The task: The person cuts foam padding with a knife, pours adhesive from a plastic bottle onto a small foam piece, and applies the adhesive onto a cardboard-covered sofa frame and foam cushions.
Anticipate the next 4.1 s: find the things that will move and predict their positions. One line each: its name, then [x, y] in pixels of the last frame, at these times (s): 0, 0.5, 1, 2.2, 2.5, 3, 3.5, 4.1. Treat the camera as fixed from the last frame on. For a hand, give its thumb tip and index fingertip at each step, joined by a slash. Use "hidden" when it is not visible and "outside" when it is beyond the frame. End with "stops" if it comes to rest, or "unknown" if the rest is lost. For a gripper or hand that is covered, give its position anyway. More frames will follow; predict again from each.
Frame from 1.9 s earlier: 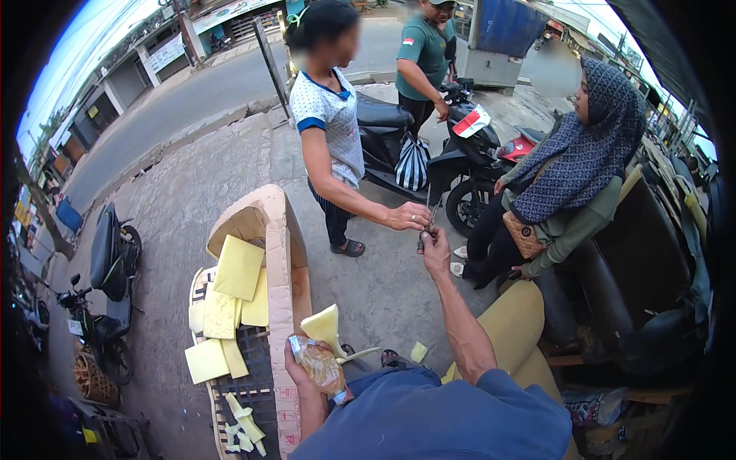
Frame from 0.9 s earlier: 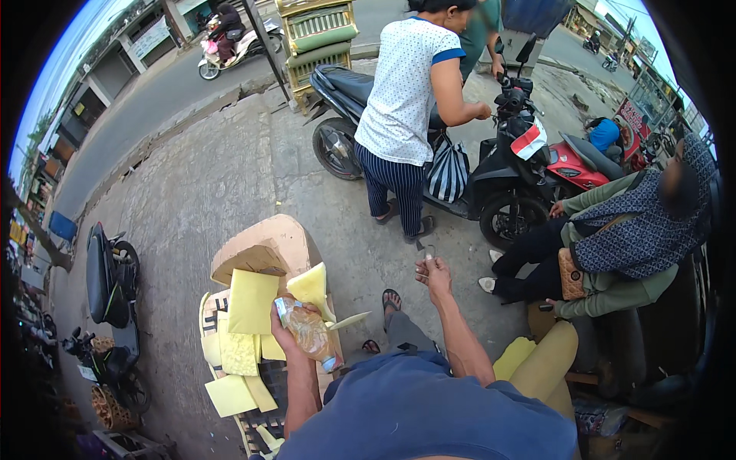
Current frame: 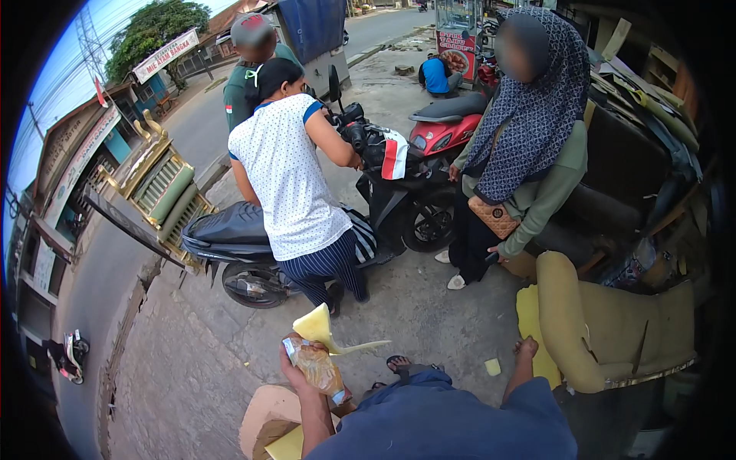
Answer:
plastic bottle of amber adhesive: [317, 368] [285, 408] [254, 380] [187, 271] [190, 253] [182, 276] [162, 293] [147, 268]
small yellow foam piece: [315, 325] [269, 368] [241, 344] [215, 239] [207, 228] [200, 252] [189, 286] [157, 239]
left hand: [282, 341]/[295, 336] [246, 390]/[253, 381] [217, 370]/[221, 359] [180, 242]/[193, 246] [189, 229]/[192, 232] [191, 245]/[191, 253] [169, 264]/[170, 274] [151, 244]/[153, 248]
right hand: [528, 332]/[521, 335] [307, 361]/[308, 362] [281, 356]/[274, 352] [216, 235]/[223, 232] [207, 222]/[216, 220] [204, 273]/[217, 273] [182, 287]/[190, 294] [155, 280]/[165, 287]

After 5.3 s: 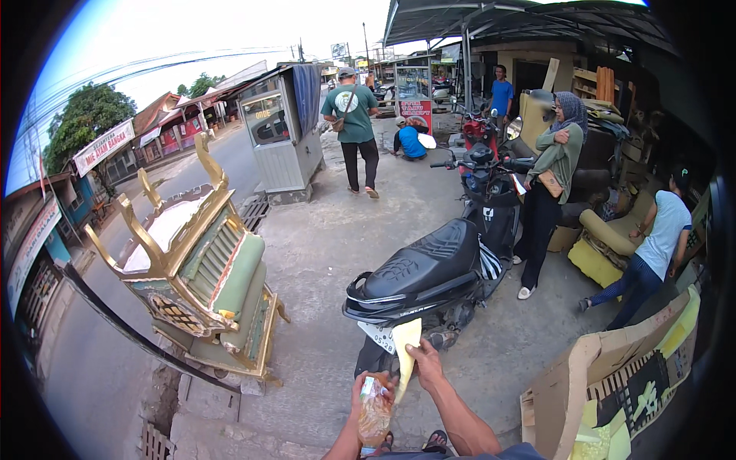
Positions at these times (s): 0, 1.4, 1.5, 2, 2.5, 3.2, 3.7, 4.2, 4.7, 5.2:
plastic bottle of amber adhesive: [374, 412] [301, 413] [300, 410] [278, 373] [257, 340] [274, 300] [280, 287] [279, 287] [282, 256] [287, 254]
small yellow foam piece: [406, 340] [306, 384] [304, 384] [280, 342] [265, 310] [299, 266] [307, 264] [313, 265] [289, 272] [296, 278]
left hand: [364, 370]/[384, 372] [278, 385]/[292, 383] [277, 386]/[289, 383] [258, 344]/[269, 344] [244, 313]/[252, 313] [279, 267]/[291, 269] [288, 255]/[298, 261] [281, 256]/[292, 260] [262, 234]/[270, 240] [266, 239]/[281, 241]
right hand: [406, 345]/[409, 335] [333, 388]/[339, 391] [330, 390]/[337, 392] [295, 338]/[300, 336] [279, 306]/[286, 310] [292, 270]/[303, 265] [301, 262]/[306, 263] [306, 262]/[315, 259] [285, 267]/[290, 265] [291, 277]/[293, 274]

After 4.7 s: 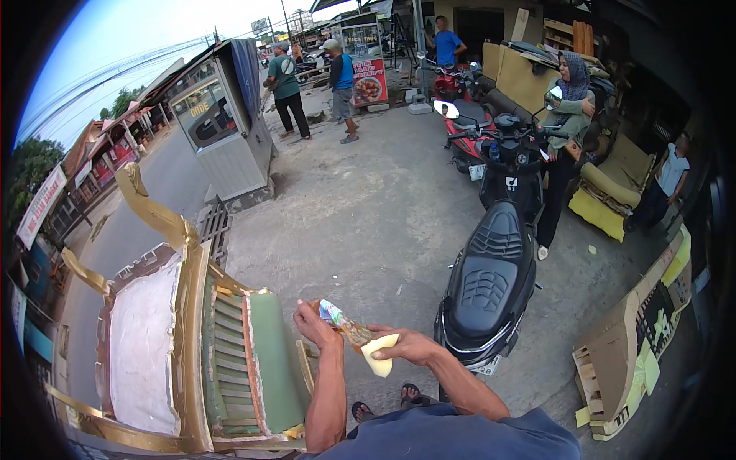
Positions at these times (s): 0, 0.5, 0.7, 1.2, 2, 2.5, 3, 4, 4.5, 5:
plastic bottle of amber adhesive: [343, 323] [354, 320] [351, 326] [313, 285] [372, 303] [535, 343] [553, 334] [578, 314] [584, 326] [595, 329]
small yellow foam piece: [379, 352] [390, 355] [389, 357] [402, 325] [425, 354] [556, 383] [634, 374] [630, 314] [628, 306] [622, 302]
left hand: [297, 301]/[310, 303] [311, 308]/[332, 303] [321, 312]/[341, 306] [272, 262]/[291, 258] [346, 256]/[345, 256] [542, 310]/[535, 308] [558, 309]/[560, 314] [576, 293]/[576, 295] [582, 304]/[582, 304] [592, 311]/[592, 309]
right hand: [376, 351]/[368, 337] [384, 357]/[378, 348] [384, 359]/[378, 350] [398, 319]/[393, 316] [426, 348]/[420, 342] [561, 379]/[555, 372] [637, 371]/[637, 365] [632, 313]/[631, 312] [630, 304]/[628, 303] [627, 296]/[625, 294]

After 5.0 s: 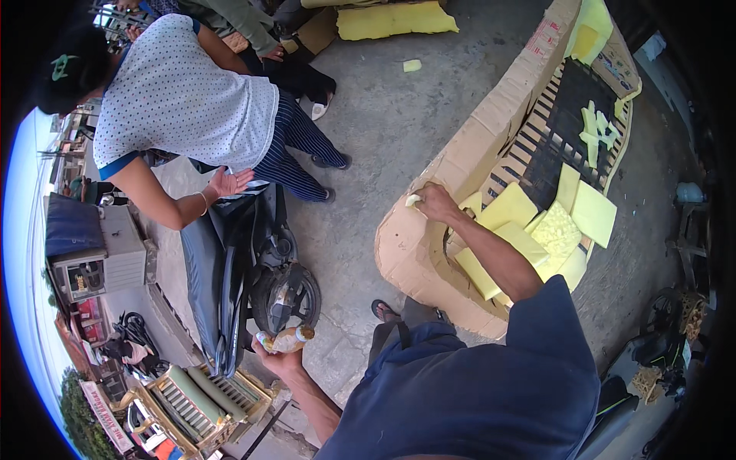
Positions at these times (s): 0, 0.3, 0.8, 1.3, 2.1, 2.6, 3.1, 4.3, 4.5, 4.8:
plastic bottle of amber adhesive: [285, 339] [289, 349] [290, 342] [247, 328] [274, 336] [279, 339] [288, 338] [253, 358] [249, 360] [264, 368]
small yellow foam piece: [413, 200] [404, 196] [381, 255] [321, 305] [437, 183] [428, 254] [404, 250] [324, 330] [307, 341] [322, 299]
left hand: [254, 337]/[260, 328] [258, 351]/[264, 342] [253, 342]/[259, 335] [204, 332]/[209, 328] [231, 333]/[235, 328] [234, 332]/[239, 328] [245, 325]/[251, 321] [212, 357]/[217, 349] [210, 359]/[215, 351] [228, 370]/[228, 365]
right hand: [423, 185]/[424, 176] [407, 198]/[405, 194] [388, 249]/[386, 246] [320, 305]/[321, 308] [437, 186]/[436, 178] [442, 248]/[426, 245] [421, 253]/[409, 250] [320, 333]/[322, 328] [302, 344]/[303, 338] [319, 303]/[318, 293]

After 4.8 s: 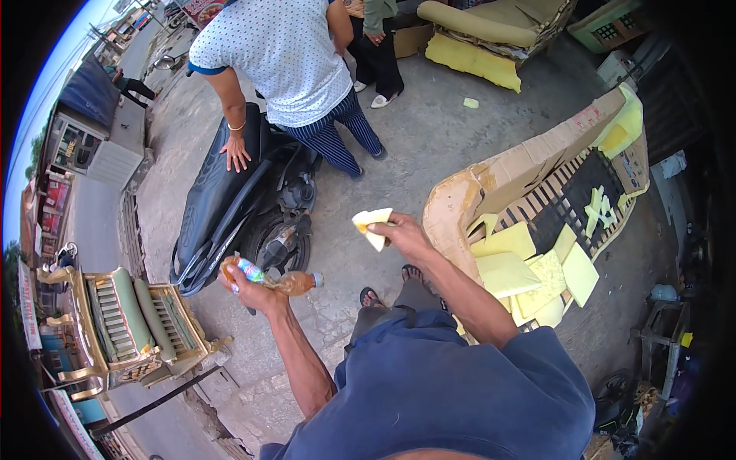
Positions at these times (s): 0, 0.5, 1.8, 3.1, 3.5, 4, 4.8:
plastic bottle of amber adhesive: [270, 278] [282, 302] [305, 270] [297, 292] [293, 304] [276, 314] [274, 318]
small yellow foam piece: [371, 225] [426, 228] [439, 216] [424, 226] [414, 259] [384, 270] [352, 309]
left hand: [227, 265]/[228, 260] [237, 286]/[243, 285] [261, 252]/[271, 250] [251, 287]/[257, 282] [249, 305]/[254, 299] [222, 309]/[236, 298] [214, 309]/[229, 298]
right hand: [371, 226]/[367, 220] [434, 228]/[425, 222] [442, 221]/[437, 209] [430, 230]/[424, 220] [415, 265]/[414, 252] [380, 271]/[379, 266] [344, 309]/[340, 303]

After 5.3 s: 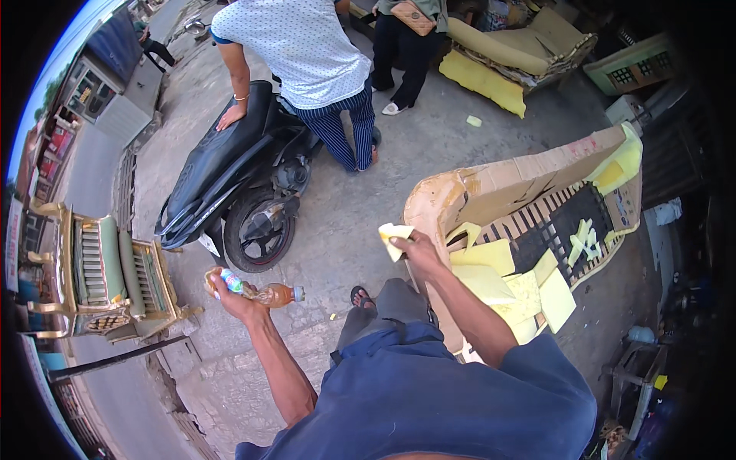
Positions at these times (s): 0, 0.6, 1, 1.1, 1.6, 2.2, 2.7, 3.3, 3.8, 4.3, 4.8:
plastic bottle of amber adhesive: [254, 290] [277, 309] [281, 309] [280, 318] [272, 340] [307, 408] [342, 430] [510, 385] [544, 371] [543, 369] [501, 381]
small yellow foam piece: [394, 239] [434, 259] [409, 220] [415, 247] [415, 266] [452, 311] [493, 366] [552, 399] [561, 398] [553, 405] [568, 352]
left hand: [210, 270]/[218, 264] [230, 291]/[240, 287] [234, 292]/[244, 286] [232, 303]/[240, 297] [223, 330]/[231, 322] [261, 412]/[265, 401] [310, 429]/[314, 421] [500, 383]/[502, 376] [541, 367]/[544, 353] [535, 363]/[539, 352] [482, 390]/[479, 379]
right hand: [394, 235]/[393, 227] [442, 250]/[430, 246] [420, 216]/[411, 210] [421, 242]/[412, 238] [420, 266]/[416, 257] [450, 317]/[453, 304] [496, 369]/[499, 363] [553, 396]/[553, 396] [563, 395]/[563, 393] [553, 401]/[553, 400] [568, 351]/[568, 348]

